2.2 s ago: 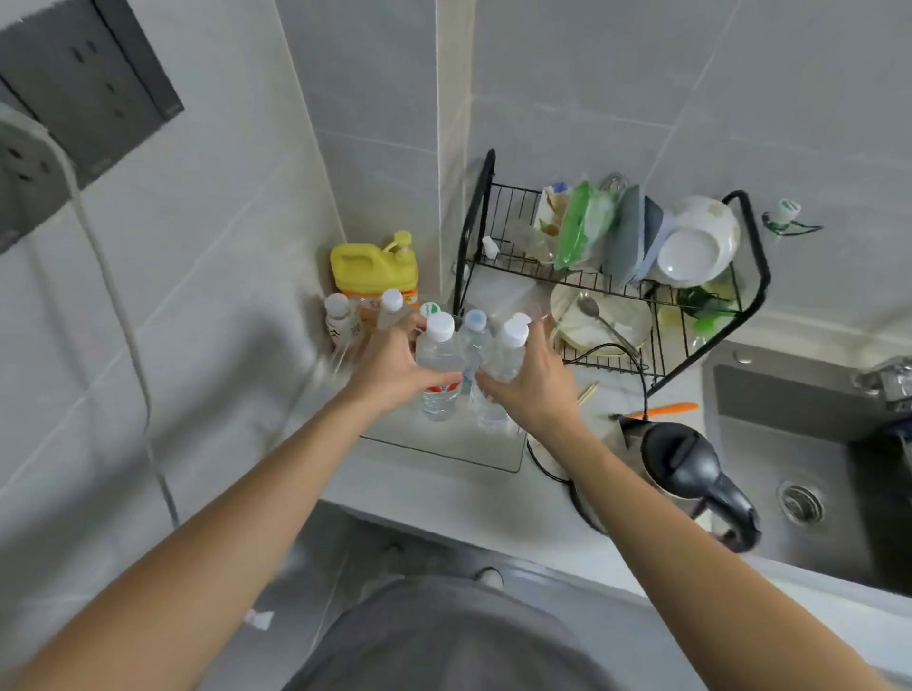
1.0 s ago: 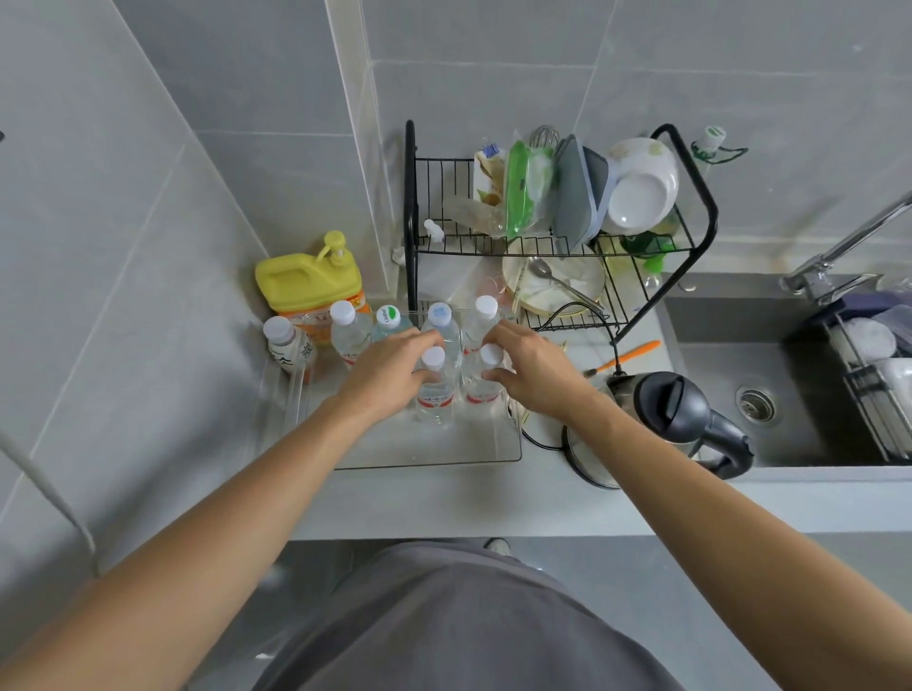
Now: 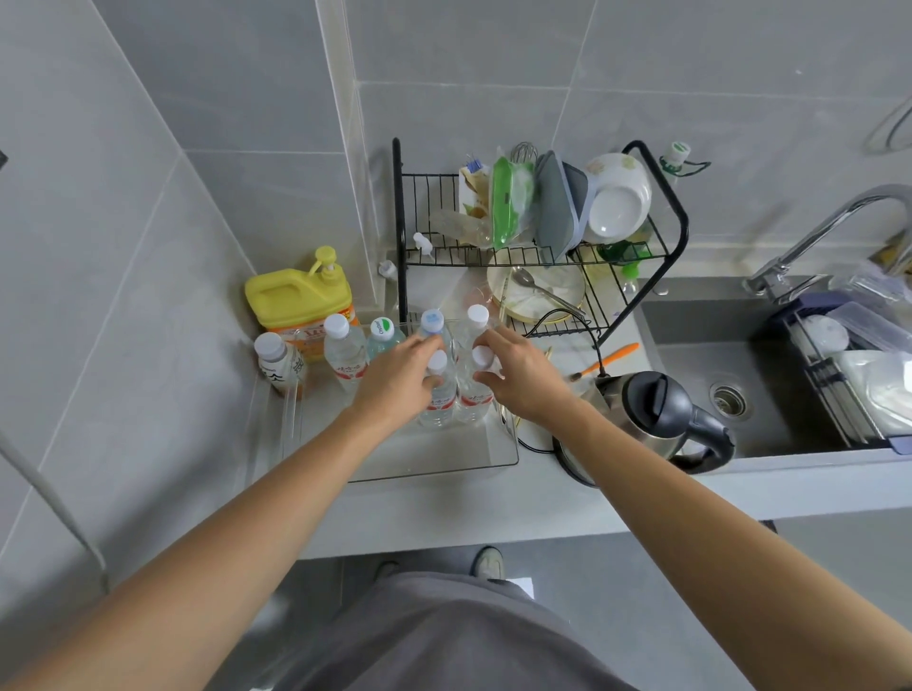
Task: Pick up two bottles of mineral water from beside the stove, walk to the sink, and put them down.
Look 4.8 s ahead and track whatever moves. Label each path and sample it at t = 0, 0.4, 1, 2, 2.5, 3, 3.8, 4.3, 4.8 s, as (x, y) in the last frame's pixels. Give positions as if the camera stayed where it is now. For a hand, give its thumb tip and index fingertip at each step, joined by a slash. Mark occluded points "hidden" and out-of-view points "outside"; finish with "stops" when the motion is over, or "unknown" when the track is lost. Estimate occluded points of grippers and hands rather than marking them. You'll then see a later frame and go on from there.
left hand: (437, 378)/(437, 353) (493, 352)/(476, 315) outside unknown
right hand: (479, 378)/(482, 353) (542, 355)/(561, 331) outside unknown

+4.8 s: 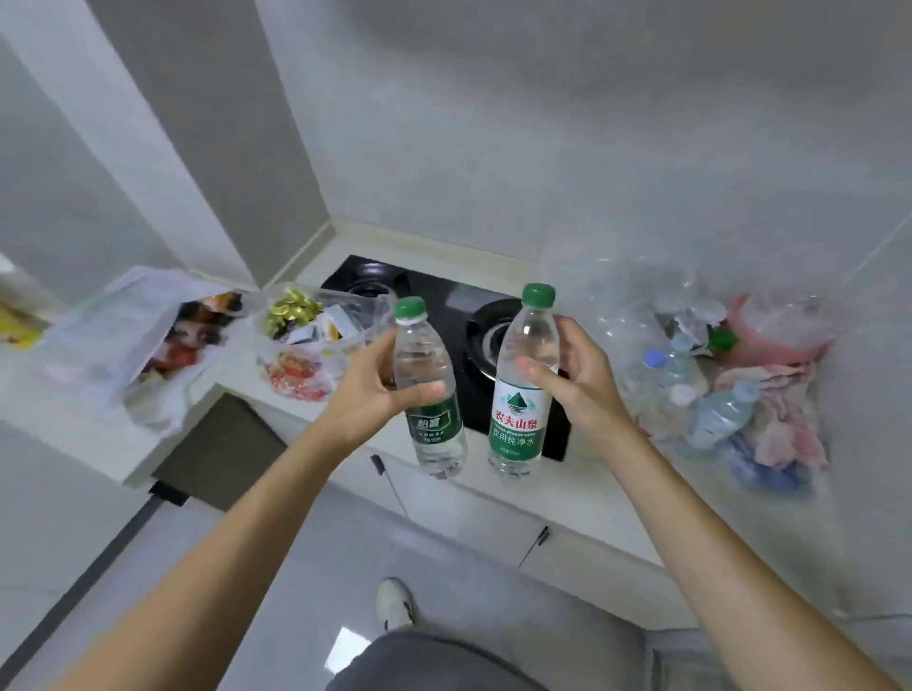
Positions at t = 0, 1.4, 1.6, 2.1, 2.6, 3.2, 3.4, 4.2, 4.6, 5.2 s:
green-capped water bottle with white and green label: (523, 380) outside hidden hidden hidden hidden hidden hidden hidden hidden
right hand: (519, 364)/(527, 327) outside unknown

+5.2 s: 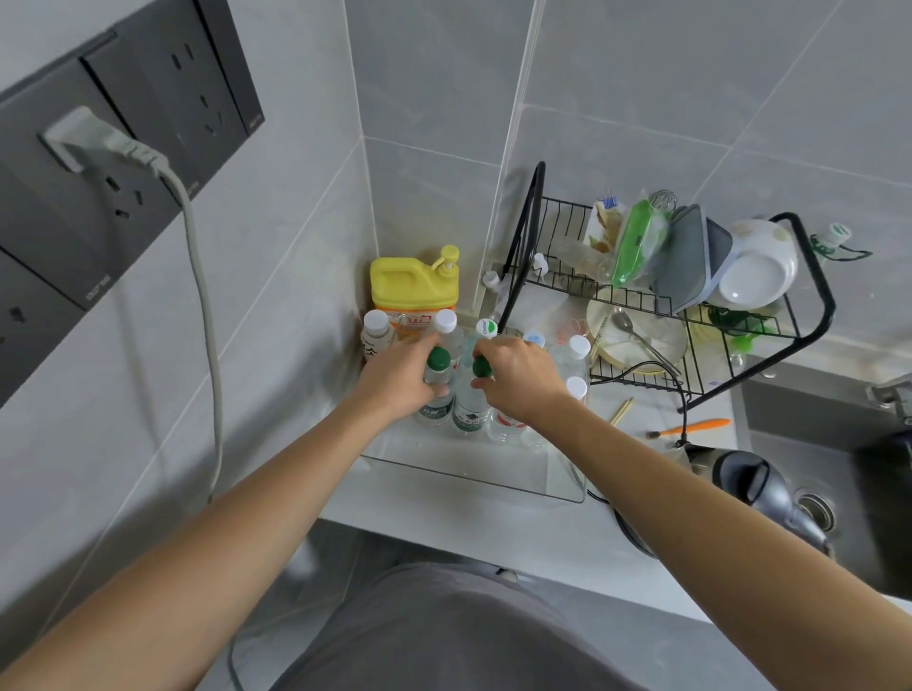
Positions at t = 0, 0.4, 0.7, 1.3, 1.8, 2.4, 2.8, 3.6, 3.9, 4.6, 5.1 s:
left hand: (451, 387)/(449, 338) (471, 356)/(457, 323) (643, 411)/(639, 351) outside unknown
right hand: (476, 382)/(488, 366) (521, 365)/(532, 342) (709, 439)/(745, 396) outside unknown

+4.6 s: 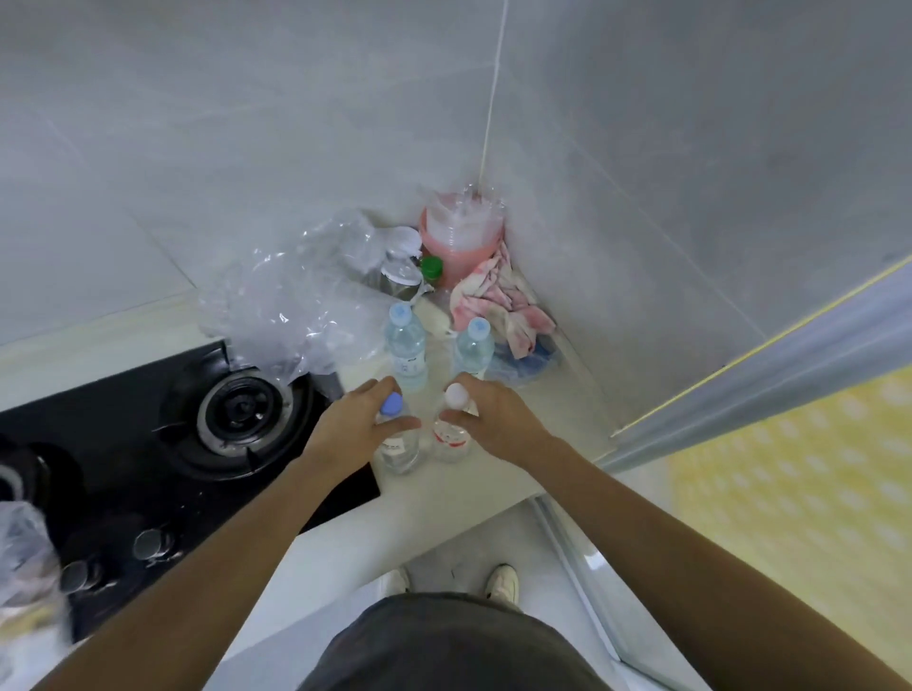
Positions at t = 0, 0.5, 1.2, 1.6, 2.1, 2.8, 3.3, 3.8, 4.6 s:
clear water bottle with dark blue cap: (396, 433) (400, 443) (310, 534) outside hidden hidden hidden hidden hidden
white-capped water bottle with red label: (453, 423) (463, 436) (408, 459) outside hidden hidden hidden hidden hidden
left hand: (419, 420)/(390, 411) (413, 473)/(412, 426) (306, 538)/(292, 515) outside unknown
right hand: (442, 415)/(454, 401) (447, 467)/(453, 416) (381, 446)/(373, 434) outside unknown

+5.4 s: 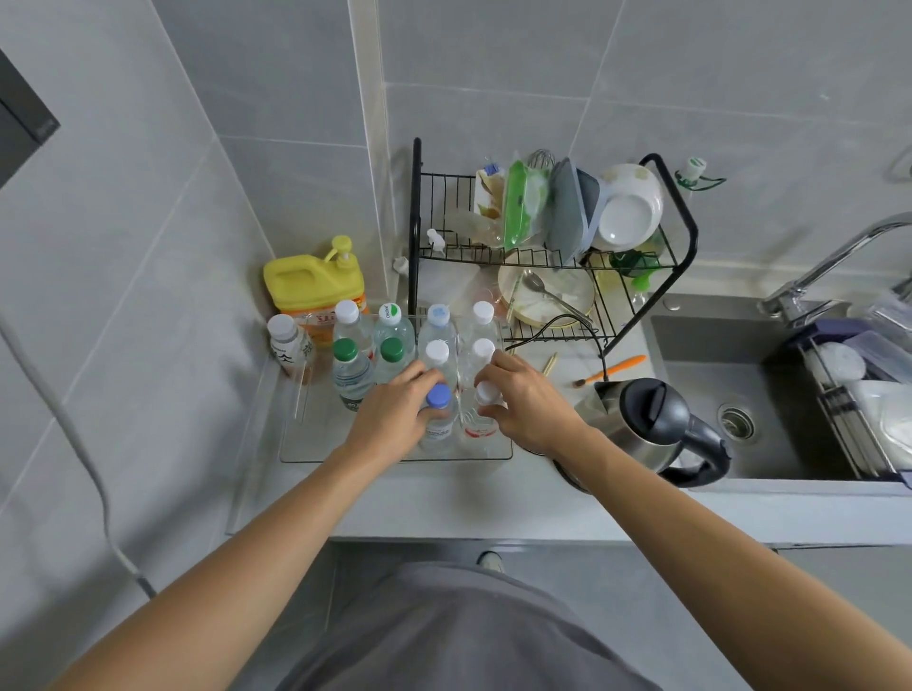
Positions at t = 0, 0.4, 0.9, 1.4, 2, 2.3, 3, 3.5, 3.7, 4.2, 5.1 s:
left hand: (443, 410)/(438, 390) (444, 412)/(440, 385) (521, 375)/(503, 339) outside unknown
right hand: (482, 414)/(482, 389) (483, 417)/(482, 387) (546, 406)/(567, 375) outside unknown

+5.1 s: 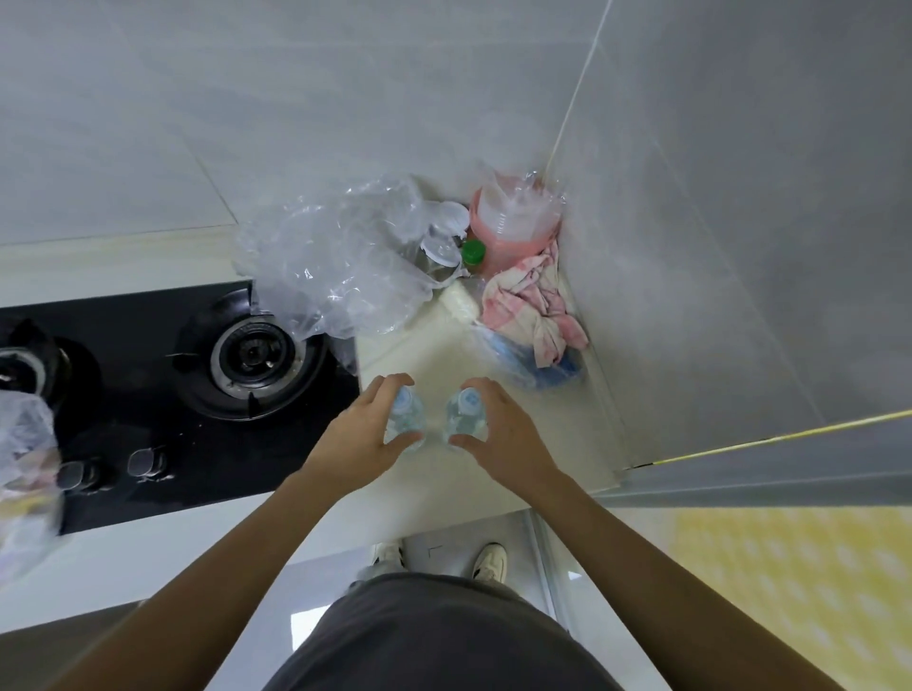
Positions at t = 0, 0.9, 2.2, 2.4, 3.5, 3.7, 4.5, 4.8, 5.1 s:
pale blue water bottle: (403, 415) (85, 660) hidden hidden hidden hidden hidden hidden hidden
pale blue water bottle: (465, 416) (256, 502) hidden hidden hidden hidden hidden hidden hidden
left hand: (421, 430)/(412, 388) outside unknown
right hand: (449, 440)/(463, 396) (208, 537)/(194, 472) unknown

